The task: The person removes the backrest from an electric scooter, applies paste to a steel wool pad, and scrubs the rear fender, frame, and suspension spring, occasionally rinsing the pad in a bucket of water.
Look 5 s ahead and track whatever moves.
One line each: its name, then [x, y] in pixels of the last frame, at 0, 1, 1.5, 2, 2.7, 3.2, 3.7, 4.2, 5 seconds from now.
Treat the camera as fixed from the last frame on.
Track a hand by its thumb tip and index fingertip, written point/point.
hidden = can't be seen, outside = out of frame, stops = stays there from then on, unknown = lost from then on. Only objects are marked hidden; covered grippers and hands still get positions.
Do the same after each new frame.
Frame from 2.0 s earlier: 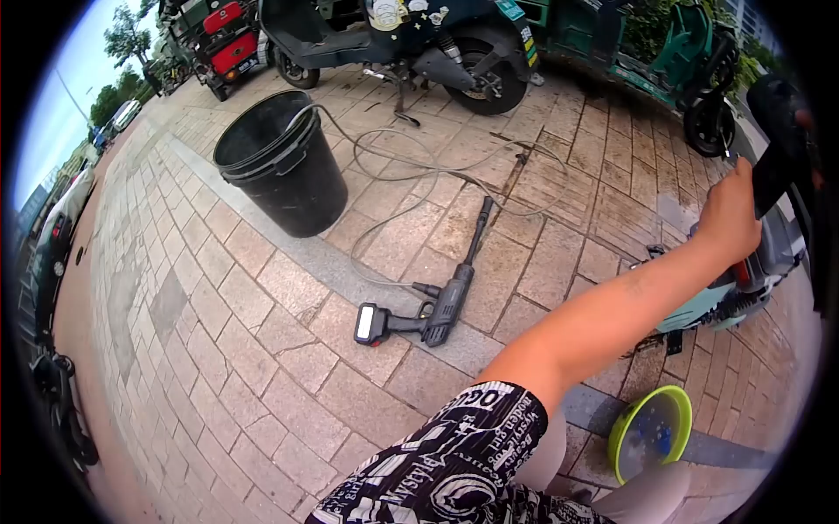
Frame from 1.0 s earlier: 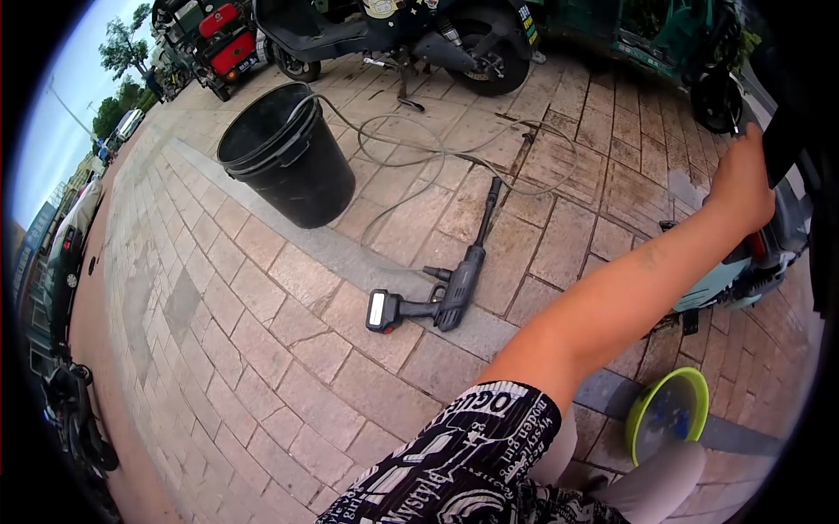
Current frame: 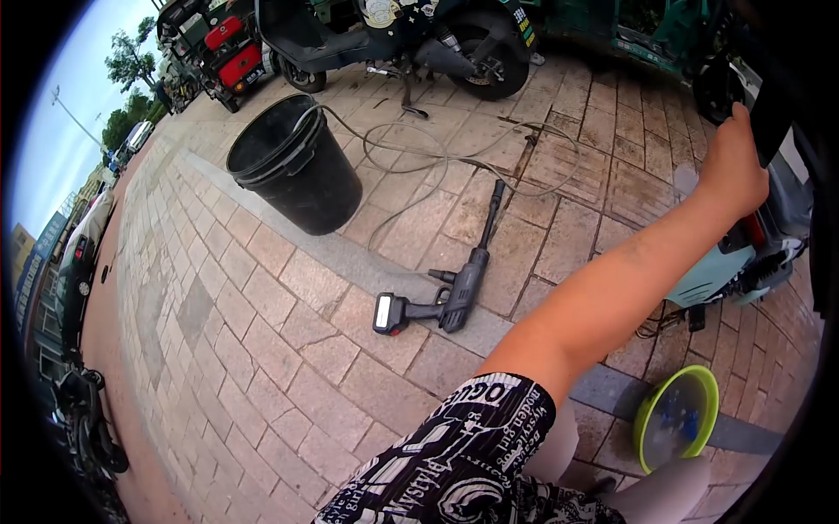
steel wool pad: hidden hidden hidden hidden [797, 304] [783, 258] [805, 251] [801, 245] [816, 267]

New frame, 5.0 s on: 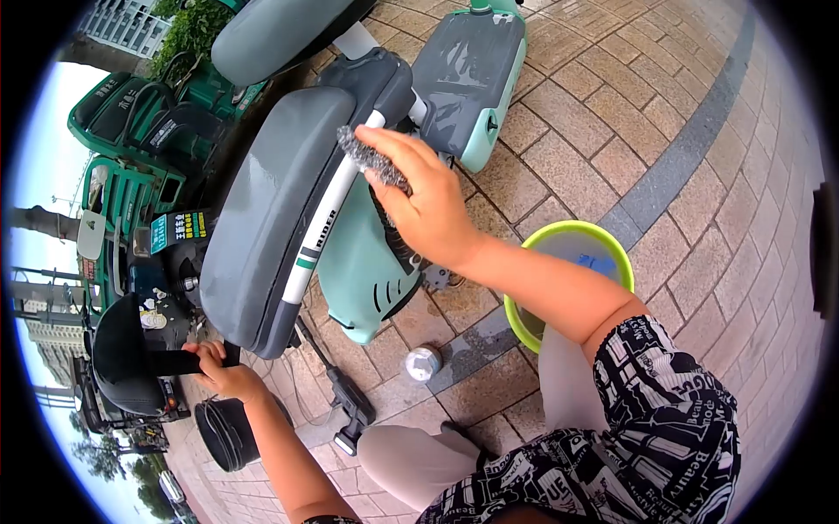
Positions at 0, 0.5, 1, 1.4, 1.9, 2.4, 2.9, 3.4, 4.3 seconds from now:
steel wool pad: [372, 160] [365, 159] [410, 173] [426, 215] hidden hidden hidden hidden hidden
right hand: [372, 183]/[360, 137] [409, 162]/[368, 146] [433, 182]/[397, 168] [443, 226]/[401, 210] [355, 322]/[331, 324] [338, 278]/[327, 270] [338, 335]/[322, 332] [357, 327]/[331, 327] unknown

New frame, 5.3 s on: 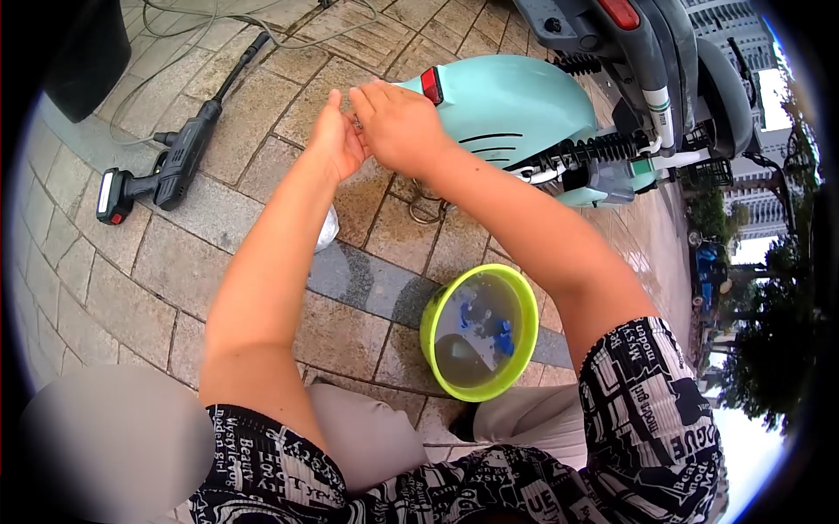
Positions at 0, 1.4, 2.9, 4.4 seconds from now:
steel wool pad: hidden hidden [441, 173] [562, 110]
left hand: [336, 92]/[376, 102] [318, 88]/[376, 104] [342, 98]/[375, 113] [372, 99]/[388, 111]
right hand: [378, 128]/[363, 94] [360, 111]/[364, 99] [445, 150]/[413, 132] [535, 132]/[548, 94]

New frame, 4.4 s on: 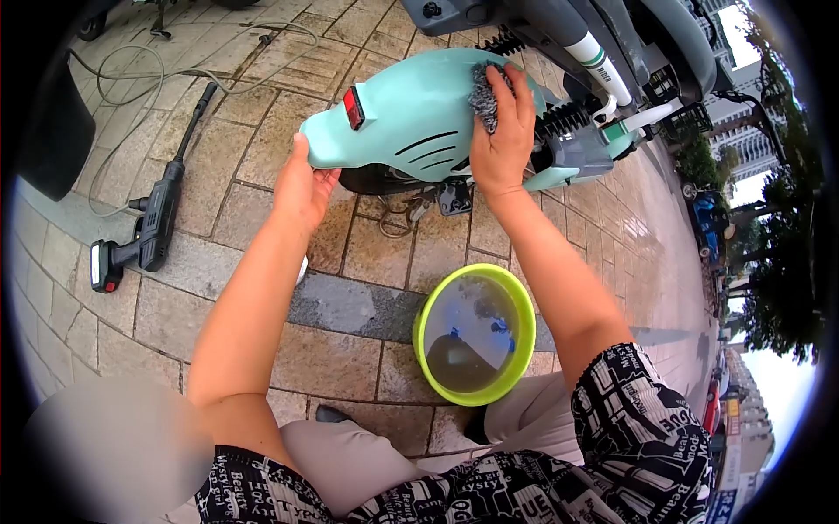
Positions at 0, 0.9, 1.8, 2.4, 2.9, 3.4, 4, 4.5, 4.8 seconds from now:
steel wool pad: [489, 94] [368, 114] [323, 166] [457, 152] [436, 159] [451, 158] stops
left hand: [303, 133]/[324, 139] [298, 138]/[316, 144] [266, 144]/[315, 150] [309, 133]/[320, 141] [310, 135]/[323, 148] [311, 135]/[322, 154] [327, 143]/[322, 157] [316, 135]/[322, 155] [314, 130]/[325, 156]
right hand: [468, 125]/[466, 83] [384, 142]/[364, 99] [338, 181]/[314, 144] [477, 163]/[443, 149] [465, 175]/[432, 164] [474, 179]/[446, 167] [471, 190]/[450, 168] stops

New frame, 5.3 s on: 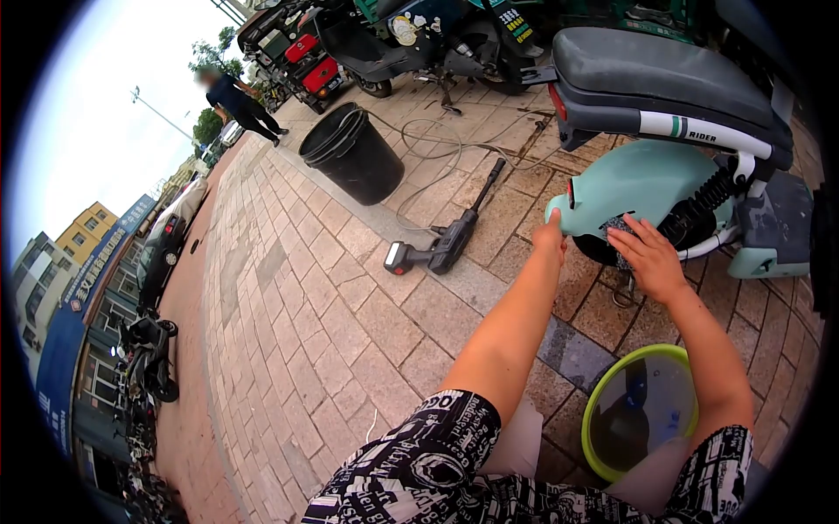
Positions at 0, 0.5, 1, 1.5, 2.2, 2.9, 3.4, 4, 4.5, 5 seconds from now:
steel wool pad: [620, 234] [619, 233] [619, 234] [619, 233] [620, 234] [623, 235] [623, 236] [622, 234] [600, 255] [579, 261]
left hand: [553, 205]/[560, 226] [553, 206]/[559, 225] [550, 209]/[558, 224] [549, 210]/[558, 224] [541, 217]/[553, 223] [555, 235]/[564, 236] [578, 239]/[580, 242] [588, 243]/[588, 246] [602, 215]/[614, 227] [579, 230]/[585, 235]
right hand: [640, 257]/[615, 238] [640, 257]/[615, 238] [638, 256]/[616, 239] [638, 257]/[616, 239] [638, 256]/[616, 239] [638, 258]/[617, 241] [640, 261]/[617, 243] [639, 263]/[616, 241] [602, 271]/[602, 234] [589, 268]/[590, 256]

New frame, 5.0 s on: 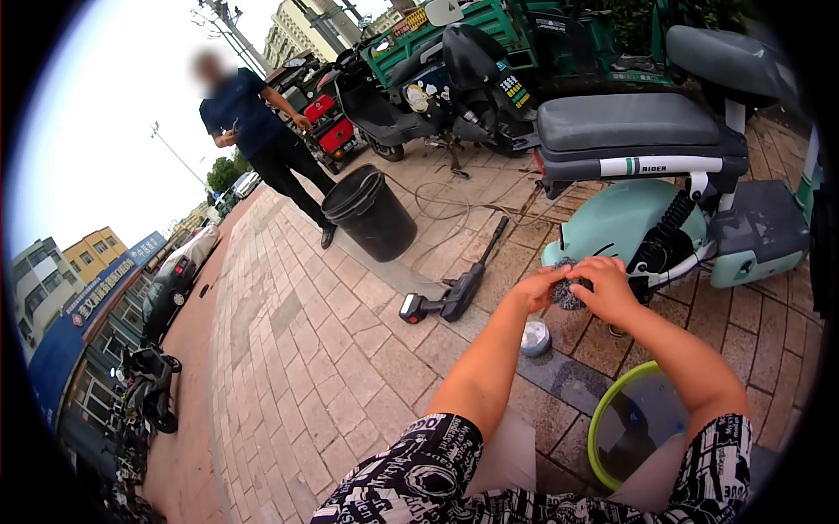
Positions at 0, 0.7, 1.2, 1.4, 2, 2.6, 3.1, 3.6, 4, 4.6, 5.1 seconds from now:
steel wool pad: [568, 288] hidden hidden hidden [580, 280] [581, 281] [587, 282] [587, 284] stops
left hand: [567, 264]/[574, 269] [574, 273]/[572, 274] [590, 250]/[594, 256] [582, 248]/[589, 251] [579, 254]/[585, 258] [583, 250]/[583, 264] [592, 260]/[593, 264] [596, 263]/[593, 265] [596, 263]/[594, 267] [596, 268]/[593, 270] [596, 271]/[592, 274]
right hand: [574, 290]/[574, 280] [542, 281]/[529, 255] [568, 269]/[570, 241] [573, 270]/[575, 242] [577, 292]/[579, 247] [575, 295]/[584, 247] [583, 294]/[590, 248] unknown

